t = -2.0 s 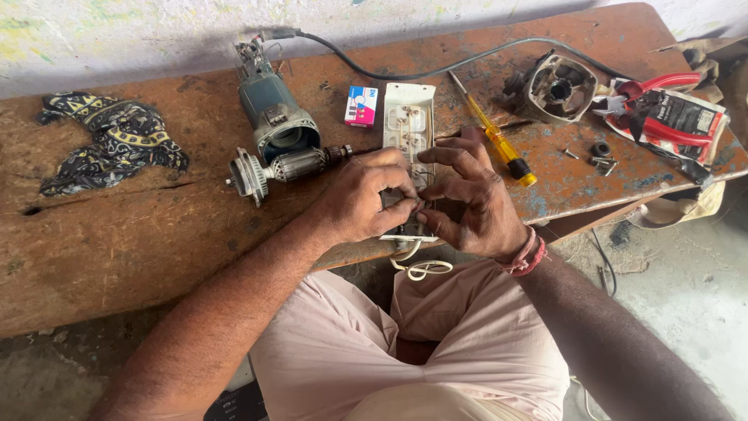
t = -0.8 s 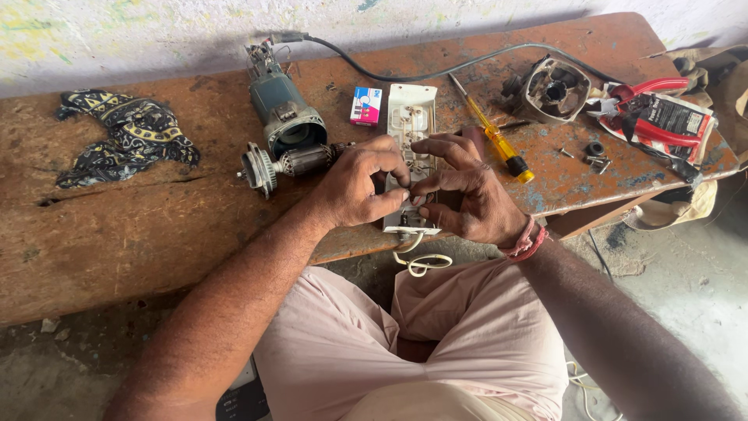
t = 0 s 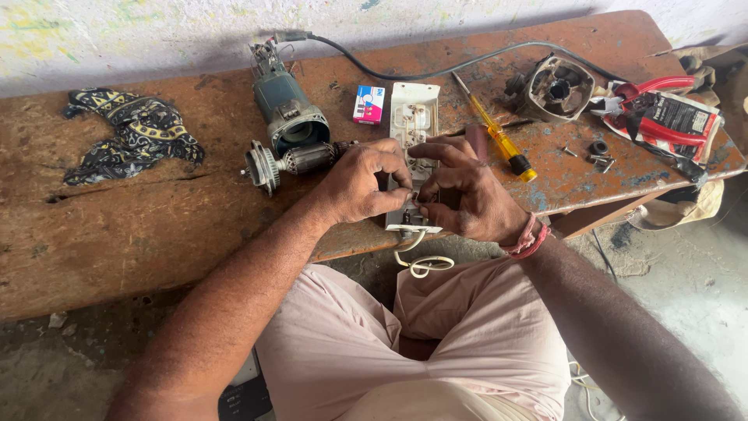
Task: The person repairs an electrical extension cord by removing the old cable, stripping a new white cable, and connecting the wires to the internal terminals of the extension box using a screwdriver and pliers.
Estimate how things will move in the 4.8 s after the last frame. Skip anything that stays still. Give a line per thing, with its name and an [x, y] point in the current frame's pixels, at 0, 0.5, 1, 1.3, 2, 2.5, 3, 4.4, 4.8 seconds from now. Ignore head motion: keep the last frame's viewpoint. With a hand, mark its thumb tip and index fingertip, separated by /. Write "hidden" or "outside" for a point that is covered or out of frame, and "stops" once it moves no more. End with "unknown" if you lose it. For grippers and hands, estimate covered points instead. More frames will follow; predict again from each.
yellow screwdriver: [497, 134] [497, 134] [497, 134] [497, 134] [493, 127] [543, 70] [454, 162] [436, 139] [442, 149]
left hand: [404, 198]/[403, 188] [404, 201]/[405, 187] [404, 201]/[405, 187] [406, 201]/[403, 189] [404, 197]/[403, 190] [386, 146]/[371, 149] [418, 190]/[419, 180] [418, 188]/[411, 185] [399, 197]/[405, 181]
right hand: [423, 219]/[424, 204] [425, 218]/[419, 209] [430, 215]/[428, 212] [441, 202]/[438, 201] [483, 143]/[498, 132] [579, 107]/[593, 95] [476, 145]/[467, 108] [455, 133]/[426, 80] [448, 120]/[431, 72]

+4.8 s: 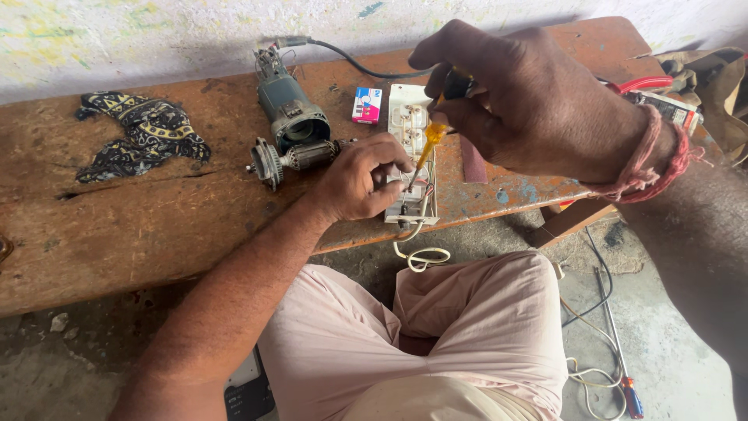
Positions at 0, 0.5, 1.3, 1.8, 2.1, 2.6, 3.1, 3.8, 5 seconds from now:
yellow screwdriver: [435, 131] [435, 134] [438, 125] [451, 121] [564, 56] [486, 121] [514, 124] stops
left hand: [397, 189]/[402, 173] [397, 192]/[399, 184] [397, 191]/[398, 185] [396, 191]/[398, 182] [389, 172]/[394, 168] [407, 201]/[399, 194] [411, 201]/[398, 195] [406, 195]/[394, 196] [418, 183]/[418, 176]
right hand: [440, 106]/[424, 62] [433, 115]/[439, 59] [442, 98]/[453, 79] [462, 100]/[475, 75] [593, 93]/[608, 92] [467, 169]/[475, 152] [433, 214]/[423, 187] [433, 212]/[422, 188] [445, 196]/[446, 181]

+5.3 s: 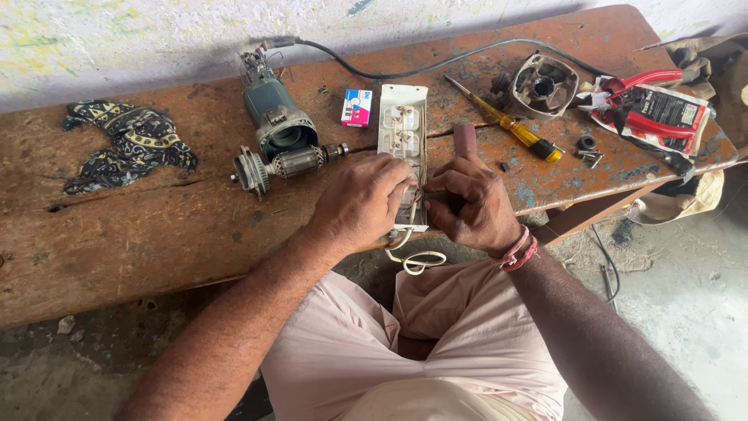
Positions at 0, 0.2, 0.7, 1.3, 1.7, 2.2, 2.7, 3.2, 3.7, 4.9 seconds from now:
red-handled pliers: [631, 106] [631, 106] [631, 106] [631, 106] [631, 106] [631, 106] [631, 106] [613, 106] [698, 52] [419, 197]
left hand: [408, 185]/[405, 179] [398, 178]/[393, 179] [395, 248]/[389, 212] [392, 243]/[389, 209] [392, 243]/[388, 209] [391, 244]/[387, 210] [393, 245]/[385, 209] [391, 247]/[385, 210] [390, 244]/[376, 220] [392, 246]/[387, 217]
right hand: [431, 206]/[432, 189] [432, 206]/[431, 189] [432, 208]/[428, 191] [638, 116]/[640, 101] [625, 112]/[615, 102] [725, 9]/[716, 2] [549, 9]/[554, 9] [626, 137]/[635, 114] [718, 72]/[720, 46] [474, 197]/[450, 172]

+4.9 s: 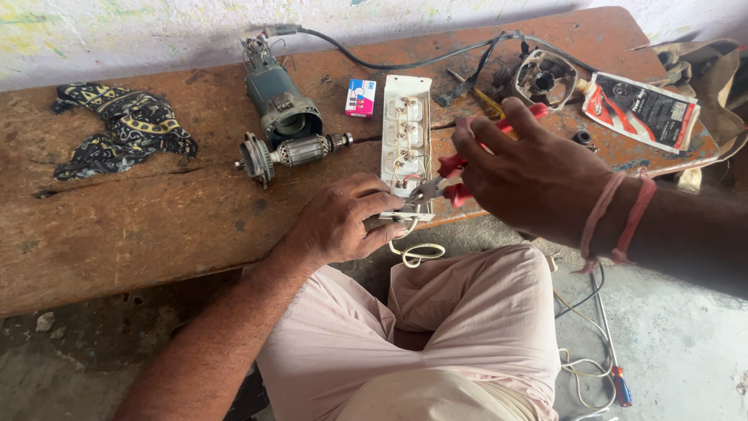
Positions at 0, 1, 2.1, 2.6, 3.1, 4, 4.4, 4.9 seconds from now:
red-handled pliers: [465, 173] [456, 168] [446, 175] [460, 156] [510, 152] stops
left hand: [404, 234]/[398, 206] [402, 232]/[398, 205] [403, 230]/[399, 203] [404, 230]/[398, 202] [394, 177]/[395, 161] [411, 156]/[422, 153] [413, 172]/[415, 162] [403, 163]/[413, 165]
right hand: [488, 185]/[465, 160] [479, 182]/[474, 163] [477, 181]/[489, 163] [488, 162]/[470, 144] [488, 184]/[481, 172] [497, 179]/[482, 158] stops

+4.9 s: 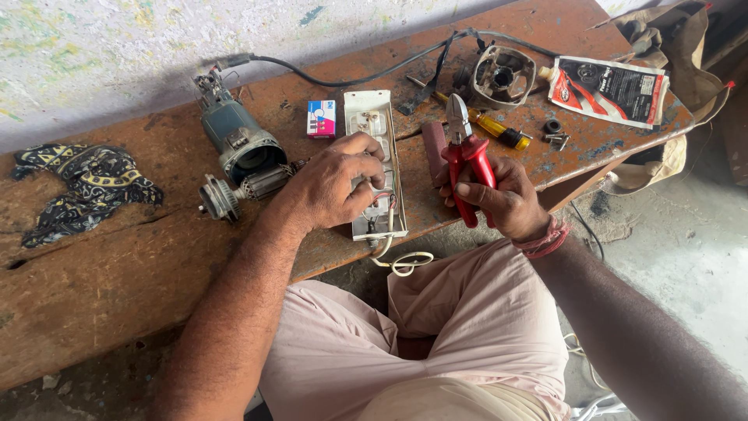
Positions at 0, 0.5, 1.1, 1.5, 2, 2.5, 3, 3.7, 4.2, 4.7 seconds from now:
red-handled pliers: [469, 159] [468, 155] [454, 169] [446, 168] [444, 170] [444, 176] [465, 155] [473, 154] stops
left hand: [364, 184]/[375, 184] [371, 167]/[380, 157] [384, 175]/[385, 170] [383, 173]/[383, 168] [382, 174]/[384, 168] [382, 175]/[383, 169] [381, 173]/[383, 169] [373, 171]/[381, 164] [357, 168]/[376, 166] [356, 168]/[375, 165]
right hand: [463, 187]/[447, 166] [457, 188]/[447, 173] [477, 188]/[460, 164] [469, 192]/[451, 166] [467, 197]/[452, 173] [463, 201]/[452, 180] [467, 186]/[470, 160] [399, 206]/[398, 186] [386, 203]/[392, 199] [402, 219]/[397, 213]

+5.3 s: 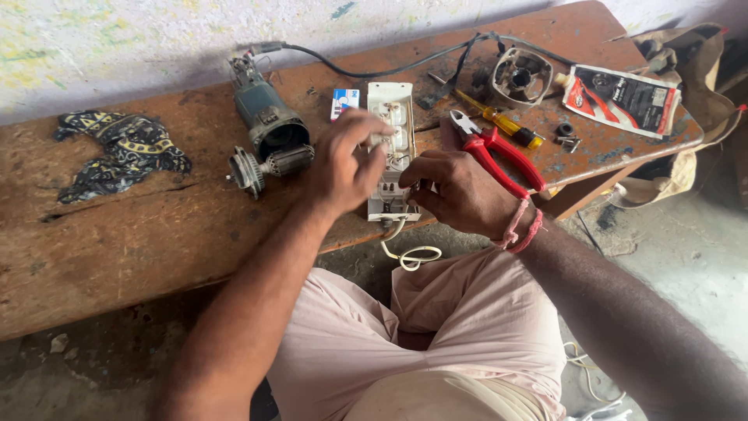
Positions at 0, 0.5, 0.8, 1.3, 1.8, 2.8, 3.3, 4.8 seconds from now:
white extension box: [393, 151] [392, 152] [394, 152] [390, 151] [394, 152] [389, 141] [393, 139] [380, 141]
white cable: [410, 255] [410, 254] [413, 255] [411, 255] [410, 254] [405, 248] [406, 243] [398, 241]
left hand: [382, 149]/[388, 141] [390, 222]/[395, 214] [388, 222]/[395, 214] [393, 222]/[395, 211] [391, 221]/[390, 213] [390, 220]/[385, 216] [388, 217]/[386, 214] [398, 212]/[394, 209]
right hand: [409, 199]/[404, 187] [417, 196]/[408, 185] [412, 195]/[411, 183] [417, 196]/[414, 187] [405, 196]/[402, 190] [404, 205]/[401, 197] [403, 206]/[403, 197] [400, 225]/[412, 228]

